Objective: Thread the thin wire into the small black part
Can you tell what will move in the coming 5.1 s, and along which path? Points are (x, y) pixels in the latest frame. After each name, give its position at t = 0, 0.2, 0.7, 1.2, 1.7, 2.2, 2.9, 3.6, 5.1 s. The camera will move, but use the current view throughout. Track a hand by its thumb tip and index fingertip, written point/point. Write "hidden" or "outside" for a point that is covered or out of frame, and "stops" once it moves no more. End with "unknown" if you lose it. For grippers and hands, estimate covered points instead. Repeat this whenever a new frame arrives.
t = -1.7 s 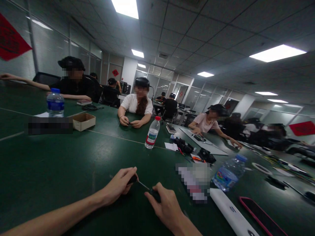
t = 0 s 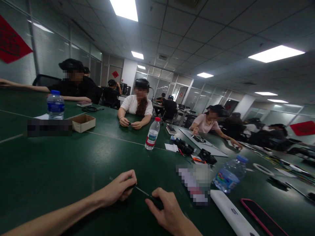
small black part: (132, 186) (131, 188) (131, 182) (132, 180) (131, 180) (133, 180) (134, 181) (134, 180) (132, 183)
left hand: (137, 178)/(135, 183) (138, 180)/(134, 184) (136, 171)/(136, 176) (137, 170)/(139, 177) (136, 170)/(139, 176) (136, 170)/(139, 173) (138, 172)/(140, 175) (138, 172)/(140, 174) (136, 170)/(139, 175)
right hand: (150, 200)/(152, 199) (150, 201)/(153, 201) (148, 201)/(150, 199) (148, 197)/(150, 194) (149, 194)/(151, 191) (149, 194)/(151, 190) (149, 193)/(151, 190) (150, 193)/(151, 191) (148, 198)/(149, 194)

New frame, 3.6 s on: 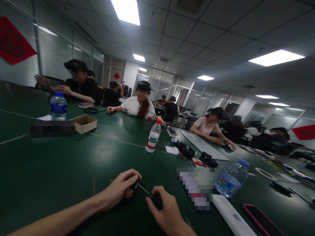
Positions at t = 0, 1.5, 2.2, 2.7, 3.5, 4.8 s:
left hand: (139, 175)/(141, 178) (137, 173)/(139, 179) (136, 172)/(139, 175) (133, 169)/(135, 172) (136, 173)/(139, 175) (135, 171)/(137, 173)
right hand: (150, 197)/(152, 195) (149, 202)/(150, 198) (149, 198)/(150, 195) (147, 199)/(146, 191) stops

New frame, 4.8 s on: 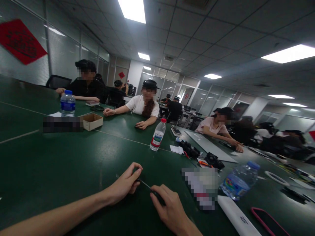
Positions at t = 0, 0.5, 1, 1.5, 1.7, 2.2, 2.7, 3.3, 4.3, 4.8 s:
small black part: (137, 176) (138, 177) (137, 179) (138, 182) (139, 182) (139, 177) (137, 171) (137, 173) (140, 175) (143, 172)
dark-handled screwdriver: (154, 191) (153, 193) (153, 194) (153, 196) (154, 195) (156, 189) (156, 192) (155, 195) (163, 195) (191, 196)
left hand: (140, 168)/(142, 171) (142, 171)/(144, 174) (139, 168)/(142, 173) (142, 170)/(145, 176) (142, 172)/(145, 176) (143, 172)/(144, 177) (143, 176)/(144, 168) (139, 182)/(140, 174) (141, 181)/(145, 173) (146, 176)/(148, 168)
right hand: (153, 195)/(150, 190) (153, 195)/(150, 190) (153, 196)/(150, 193) (152, 198)/(149, 193) (152, 198)/(149, 193) (156, 190)/(153, 186) (154, 193)/(155, 191) (153, 197)/(156, 197) (159, 191)/(163, 198) (180, 186)/(177, 196)

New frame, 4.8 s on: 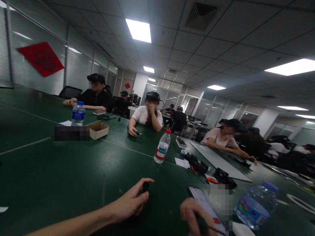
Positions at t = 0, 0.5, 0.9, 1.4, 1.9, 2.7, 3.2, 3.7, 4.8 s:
small black part: (146, 187) (146, 191) (147, 192) (149, 193) (150, 194) (145, 191) (145, 191) (146, 191) (144, 189)
dark-handled screwdriver: (199, 220) (161, 217) (161, 217) (171, 218) (167, 210) (163, 204) (164, 205) (163, 206) (166, 205)
left hand: (149, 192)/(151, 183) (147, 190)/(151, 187) (149, 191)/(153, 191) (151, 195)/(155, 194) (149, 191)/(152, 196) (149, 195)/(151, 185) (149, 193)/(152, 186) (148, 191)/(151, 189) (149, 189)/(149, 198)
right hand: (186, 207)/(183, 218) (159, 214)/(163, 221) (160, 214)/(163, 220) (166, 212)/(167, 219) (162, 207)/(164, 209) (163, 206)/(161, 204) (163, 206)/(161, 203) (163, 207)/(160, 203) (165, 207)/(162, 202)

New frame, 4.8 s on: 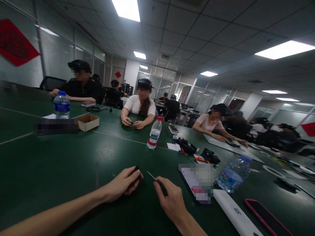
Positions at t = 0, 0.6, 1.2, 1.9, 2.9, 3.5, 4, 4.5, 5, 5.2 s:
dark-handled screwdriver: (157, 182) (153, 188) (161, 178) (154, 185) (153, 188) (154, 187) (154, 187) (155, 189) stops
left hand: (141, 170)/(143, 178) (141, 170)/(141, 177) (144, 176)/(143, 182) (138, 168)/(142, 168) (140, 173)/(141, 173) (139, 172)/(142, 171) (140, 170)/(142, 170) (141, 174)/(142, 174) stops
right hand: (157, 184)/(154, 180) (152, 189)/(151, 188) (160, 181)/(157, 177) (154, 187)/(152, 185) (154, 188)/(152, 188) (153, 188)/(152, 189) (153, 188)/(152, 188) (154, 188)/(156, 186) (153, 188)/(153, 189) (153, 189)/(152, 190)

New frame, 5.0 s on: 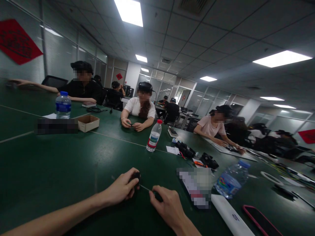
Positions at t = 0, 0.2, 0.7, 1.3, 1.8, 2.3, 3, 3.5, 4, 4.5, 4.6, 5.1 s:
small black part: (136, 178) (136, 177) (138, 176) (138, 178) (136, 178) (137, 177) (137, 175) (136, 172) (136, 170) stops
dark-handled screwdriver: (153, 193) (153, 193) (153, 191) (152, 191) (151, 193) (155, 189) (153, 189) (151, 189) (153, 189) (153, 189) (153, 188) (155, 184)
left hand: (140, 178)/(141, 177) (140, 176)/(140, 177) (140, 174)/(141, 177) (139, 175)/(142, 177) (139, 177)/(140, 177) (142, 180)/(143, 181) (136, 177)/(143, 172) (136, 173)/(141, 168) (136, 171)/(139, 168) (135, 168)/(137, 168) stops
right hand: (152, 191)/(152, 192) (152, 192)/(151, 193) (152, 191)/(151, 192) (152, 191)/(151, 192) (152, 192)/(151, 192) (156, 186)/(154, 187) (151, 191)/(151, 191) (150, 192)/(150, 192) (151, 190)/(150, 191) (152, 190)/(151, 190) (152, 189)/(151, 190) (153, 186)/(152, 186)

